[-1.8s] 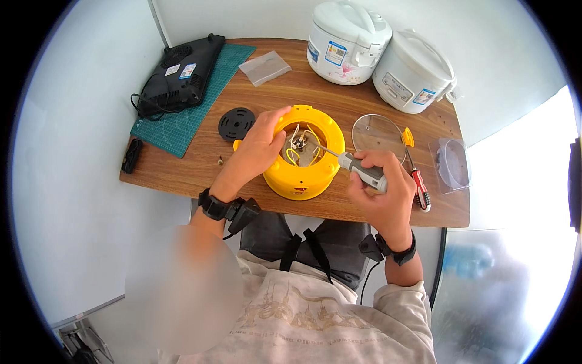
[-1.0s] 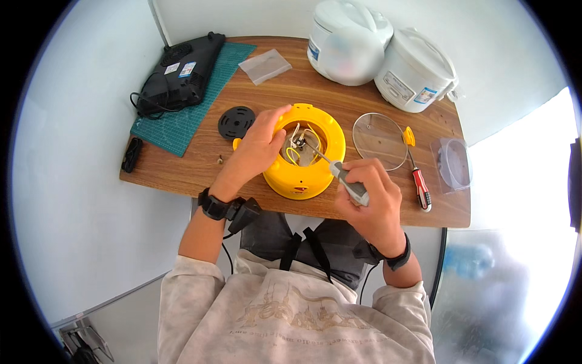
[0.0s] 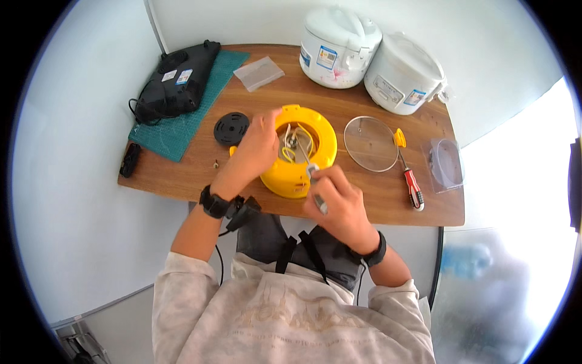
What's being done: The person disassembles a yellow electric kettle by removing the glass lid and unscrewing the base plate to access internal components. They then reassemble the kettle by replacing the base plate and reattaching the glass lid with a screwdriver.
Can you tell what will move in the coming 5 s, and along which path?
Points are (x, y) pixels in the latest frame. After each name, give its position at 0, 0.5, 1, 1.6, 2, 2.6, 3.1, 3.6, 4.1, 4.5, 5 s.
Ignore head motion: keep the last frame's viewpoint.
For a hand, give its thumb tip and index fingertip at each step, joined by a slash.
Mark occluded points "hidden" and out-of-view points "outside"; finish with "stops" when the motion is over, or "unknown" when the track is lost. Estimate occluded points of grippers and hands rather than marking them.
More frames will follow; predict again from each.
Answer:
grey-handled screwdriver: (313, 172) (329, 167) (331, 167) (331, 175) (401, 188) (391, 207) (374, 201) (337, 179) (325, 167) (316, 157) (407, 193)
yellow kettle body: (296, 150) (297, 150) (298, 149) (299, 149) (298, 149) (298, 149) (298, 149) (295, 146) (257, 122) (252, 115) (252, 115)
black round base plate: (231, 128) (231, 128) (231, 128) (231, 128) (231, 128) (236, 129) (224, 126) (205, 135) stops
left hand: (273, 136)/(277, 114) (273, 131)/(278, 109) (273, 132)/(280, 111) (283, 129)/(283, 109) (220, 117)/(219, 106) (232, 146)/(228, 125) (212, 137)/(217, 124) (197, 155)/(203, 135) (209, 166)/(210, 149) (248, 180)/(254, 172) (323, 152)/(324, 147)
right hand: (310, 196)/(316, 190) (330, 182)/(338, 173) (332, 179)/(337, 175) (328, 197)/(336, 189) (394, 210)/(414, 205) (404, 205)/(418, 204) (381, 187)/(385, 186) (322, 175)/(322, 149) (273, 145)/(276, 121) (297, 123)/(303, 109) (431, 181)/(435, 183)

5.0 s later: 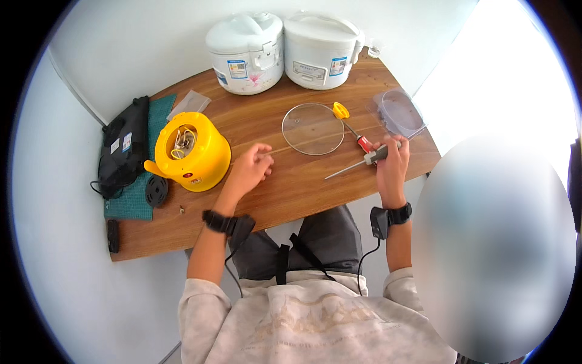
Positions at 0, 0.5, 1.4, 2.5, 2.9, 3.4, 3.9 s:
grey-handled screwdriver: (368, 159) (377, 177) (322, 161) (316, 167) stops
round glass lid: (313, 129) (306, 133) (275, 149) stops
yellow lid knob: (340, 110) (340, 110) (340, 110) (339, 108) (327, 108) (321, 114) (325, 106)
left hand: (270, 156)/(270, 150) (281, 132)/(281, 128) (258, 141)/(259, 135) stops
right hand: (386, 138)/(392, 137) (381, 160)/(385, 150) (332, 141)/(342, 130) (338, 117)/(345, 101) (331, 118)/(329, 97) (333, 115)/(321, 108) (329, 116)/(330, 97)

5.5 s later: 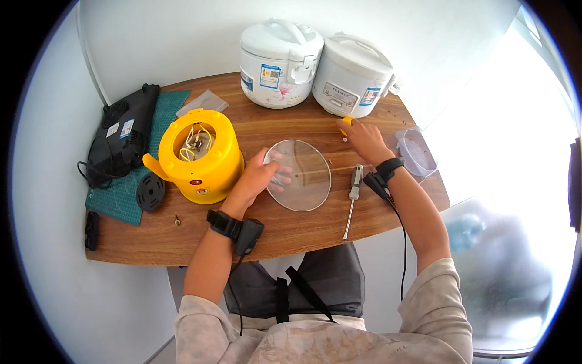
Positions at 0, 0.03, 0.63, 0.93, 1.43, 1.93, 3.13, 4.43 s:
small white washer: (345, 139) (345, 139) (330, 144) (322, 146) (309, 150) (296, 160) stops
right hand: (350, 138)/(341, 123) (351, 138)/(342, 123) (346, 143)/(347, 138) (348, 139)/(348, 137) (308, 152)/(306, 149) (294, 165)/(292, 161) (294, 167)/(292, 165) (297, 166)/(291, 146)

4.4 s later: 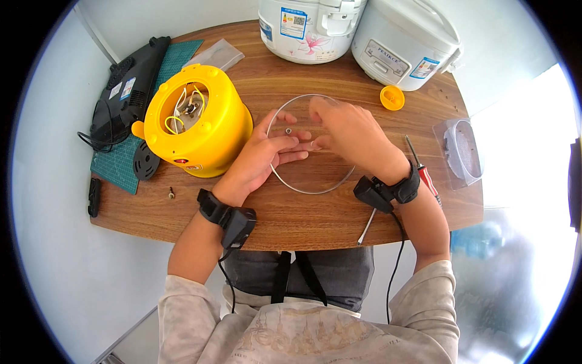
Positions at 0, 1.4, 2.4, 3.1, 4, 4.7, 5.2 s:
round glass lid: (312, 144) (311, 137) (316, 141) (316, 127) (318, 122) (319, 122) (314, 126)
yellow lid knob: (392, 98) (392, 98) (388, 98) (316, 120) (319, 122) (320, 122) (315, 125)
small white washer: (313, 145) hidden (315, 141) (315, 128) (318, 123) (319, 123) (314, 126)
left hand: (295, 141)/(294, 119) (295, 126)/(287, 114) (289, 126)/(299, 114) (286, 118)/(297, 105) stops
right hand: (320, 140)/(314, 115) (318, 132)/(332, 88) (402, 97)/(405, 95) (330, 122)/(339, 119) (339, 114)/(335, 122) (341, 113)/(336, 121) (370, 122)/(372, 121)

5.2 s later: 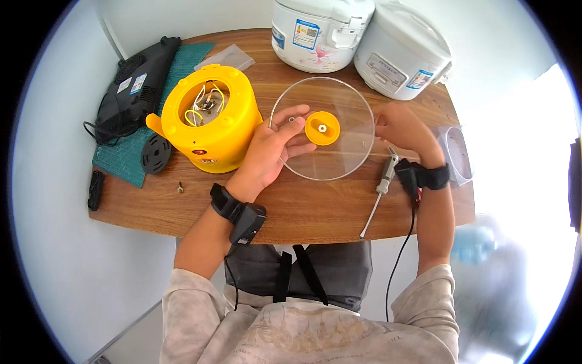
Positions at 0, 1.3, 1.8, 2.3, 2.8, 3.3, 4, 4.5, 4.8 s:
round glass lid: (322, 128) (328, 139) (328, 141) (328, 139) (329, 143) stops
yellow lid knob: (322, 128) (323, 140) (323, 141) (322, 139) (322, 143) (323, 146) stops
small white washer: (322, 128) (328, 139) hidden hidden hidden hidden hidden (329, 147) (329, 147)
small lid screw: (364, 143) (331, 139) (329, 142) (328, 139) (329, 142) (330, 145) stops
left hand: (300, 120)/(307, 109) (315, 128)/(320, 119) (316, 129)/(320, 122) (315, 127)/(320, 119) (316, 129)/(320, 121) (316, 131)/(322, 123) (322, 139)/(321, 123) stops
right hand: (371, 128)/(373, 127) (335, 144)/(336, 137) (335, 145)/(334, 138) (335, 142)/(333, 137) (334, 145)/(333, 140) (333, 145)/(333, 139) (333, 146)/(331, 141) (334, 152)/(329, 140) (333, 151)/(329, 145)

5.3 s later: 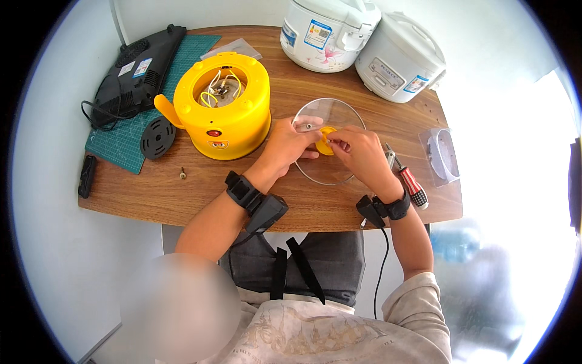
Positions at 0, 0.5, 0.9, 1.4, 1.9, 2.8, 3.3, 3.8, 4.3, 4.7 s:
grey-handled screwdriver: (390, 161) (390, 161) (380, 183) (378, 191) (377, 183) (376, 184) (378, 187) (378, 184) (373, 188) (350, 205)
yellow lid knob: (326, 141) (328, 141) (328, 142) (326, 141) (330, 144) (329, 144) (329, 144) (330, 144) (330, 141) (337, 137)
right hand: (333, 145)/(329, 139) (396, 146)/(394, 137) (387, 185)/(379, 175) (375, 198)/(376, 187) (378, 193)/(381, 177) (377, 194)/(379, 176) (378, 197)/(382, 180) (380, 194)/(383, 176) (373, 199)/(373, 184) (346, 210)/(336, 201)

